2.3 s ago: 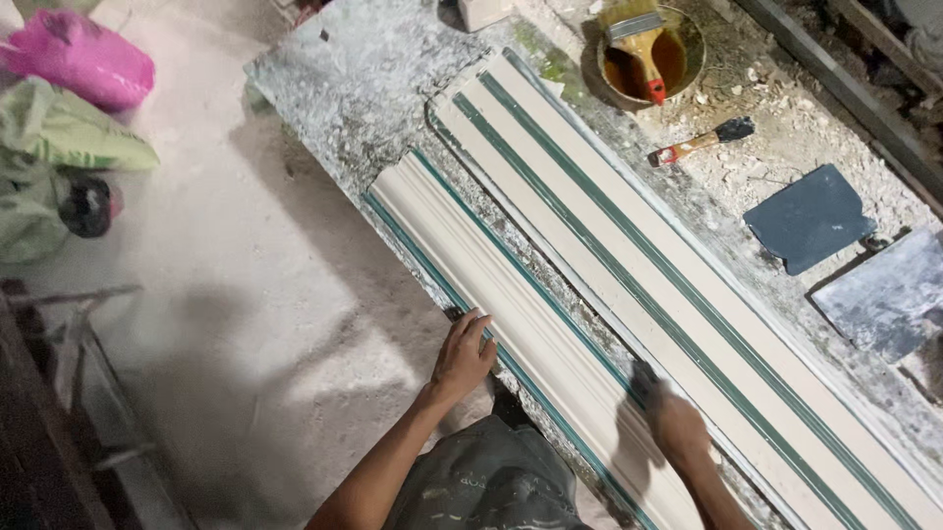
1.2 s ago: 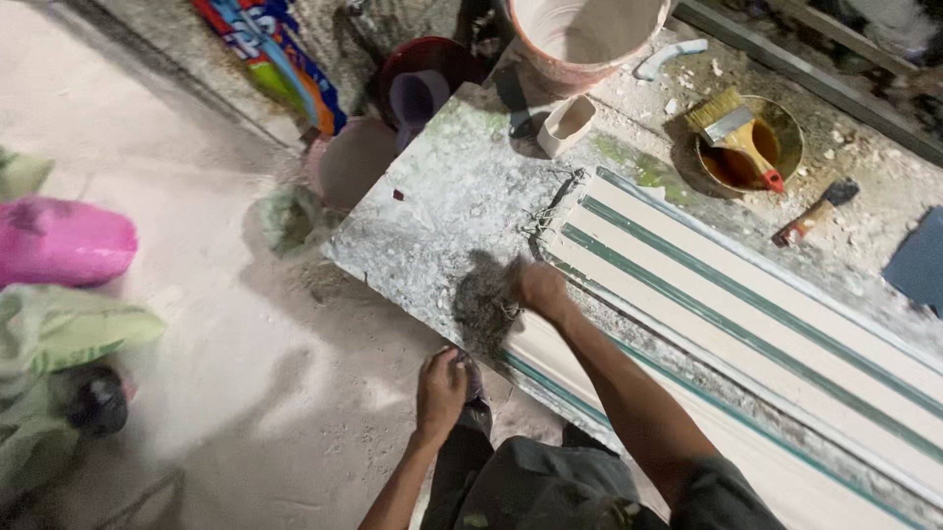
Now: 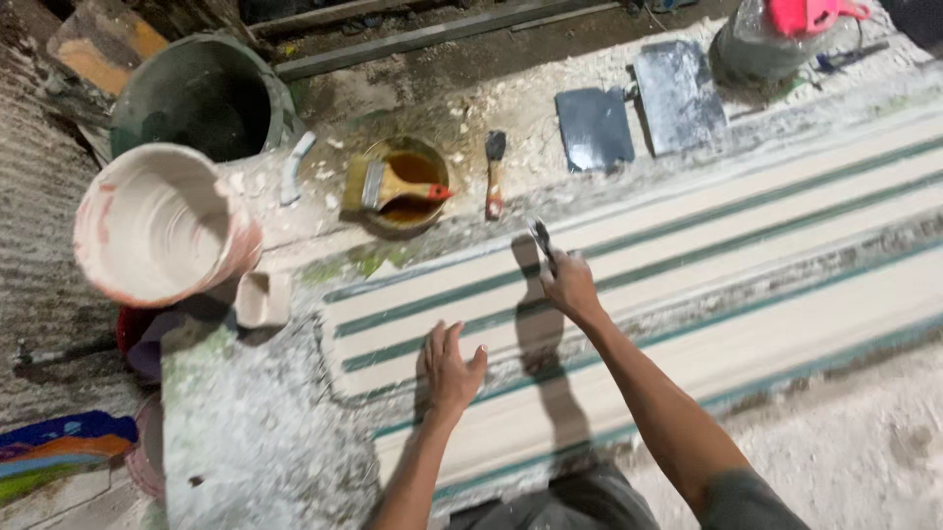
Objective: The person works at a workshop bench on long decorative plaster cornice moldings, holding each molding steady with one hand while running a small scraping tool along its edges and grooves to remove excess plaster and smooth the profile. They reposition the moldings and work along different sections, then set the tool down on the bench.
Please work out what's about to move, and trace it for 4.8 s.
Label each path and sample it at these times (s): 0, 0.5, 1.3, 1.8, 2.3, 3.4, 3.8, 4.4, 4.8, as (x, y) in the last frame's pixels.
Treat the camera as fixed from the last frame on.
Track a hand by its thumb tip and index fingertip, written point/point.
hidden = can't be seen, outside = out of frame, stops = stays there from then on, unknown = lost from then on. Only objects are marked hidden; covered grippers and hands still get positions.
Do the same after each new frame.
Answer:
scraper with plaster-coated handle: (544, 247) (529, 129) (492, 192) stops
scraper with red-tipped wooden handle: (494, 175) (494, 175) (497, 178) (420, 405) (382, 427) (371, 432) (380, 410) (400, 396) (383, 390)
left hand: (483, 349)/(459, 324) (505, 343)/(447, 311) (506, 348)/(474, 305) (368, 375)/(347, 368) (376, 384)/(373, 382) (389, 374)/(384, 374) (370, 386)/(367, 395) (365, 377)/(365, 388) (369, 361)/(367, 360)
right hand: (544, 271)/(550, 259) (495, 179)/(506, 161) (496, 160)/(515, 175) (433, 417)/(449, 379) (402, 445)/(386, 403) (378, 438)/(377, 404) (389, 420)/(393, 389) (401, 395)/(415, 384) (390, 395)/(391, 377)

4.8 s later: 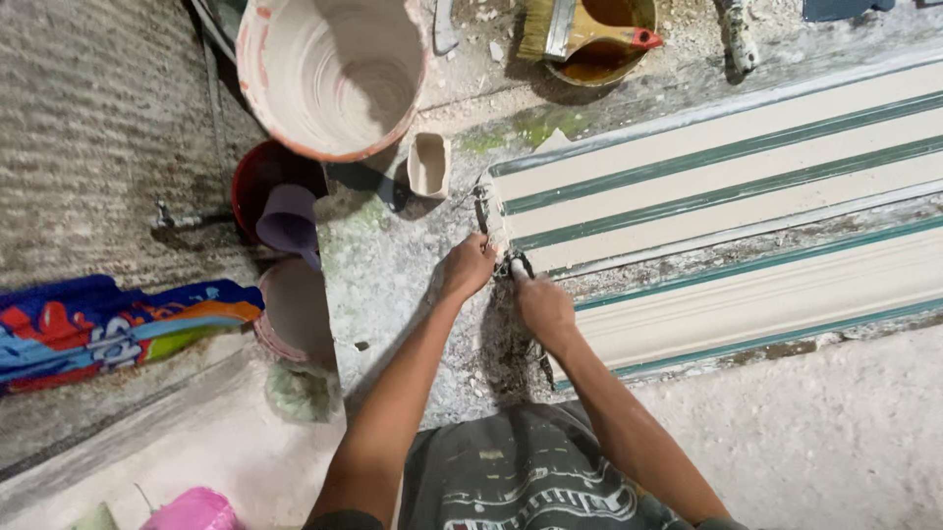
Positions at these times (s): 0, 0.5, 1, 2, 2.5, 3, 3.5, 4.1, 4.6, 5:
scraper with red-tipped wooden handle: (522, 277) (506, 270) (506, 281) (525, 252) (528, 243) (527, 243) (524, 237) (507, 239) (508, 245) (544, 247)
left hand: (496, 247)/(489, 246) (528, 223)/(517, 226) (525, 238)/(517, 239) (497, 237)/(492, 248) (517, 256)/(521, 267) (511, 253)/(521, 269) (500, 189)/(480, 169) (520, 195)/(514, 198) (527, 200)/(518, 205) (517, 219)/(507, 235)
right hand: (520, 283)/(516, 265) (512, 295)/(508, 263) (501, 284)/(503, 259) (521, 269)/(529, 247) (526, 246)/(530, 244) (522, 243)/(524, 236) (515, 247)/(517, 235) (511, 264)/(509, 241) (512, 255)/(507, 224) (538, 250)/(545, 246)

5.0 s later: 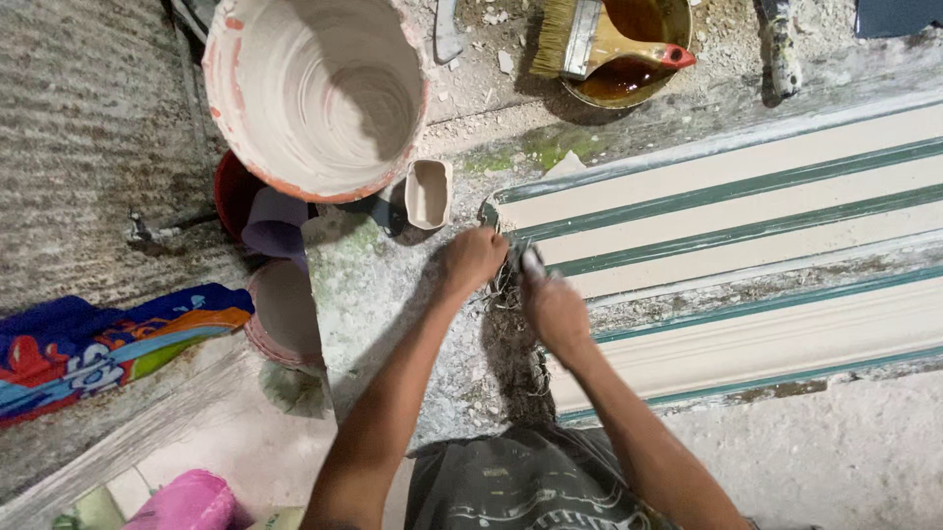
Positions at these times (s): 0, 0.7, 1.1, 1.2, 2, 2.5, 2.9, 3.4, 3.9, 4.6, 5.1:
scraper with red-tipped wooden handle: (532, 269) (518, 223) (513, 204) (510, 198) (538, 329) (515, 312) (515, 350) (519, 337) (527, 329) (511, 222) (496, 216)
left hand: (505, 236)/(494, 251) (515, 245)/(511, 243) (520, 243)/(514, 246) (513, 239)/(508, 248) (534, 253)/(527, 256) (542, 260)/(536, 260) (507, 241)/(511, 227) (445, 311)/(445, 305) (443, 329)/(444, 326) stops
right hand: (525, 273)/(534, 266) (512, 219)/(515, 209) (514, 221)/(519, 217) (515, 225)/(520, 217) (539, 351)/(530, 316) (519, 329)/(516, 297) (510, 354)/(512, 329) (518, 300)/(519, 297) (522, 345)/(532, 313) (489, 211)/(505, 218) (486, 225)/(501, 239)

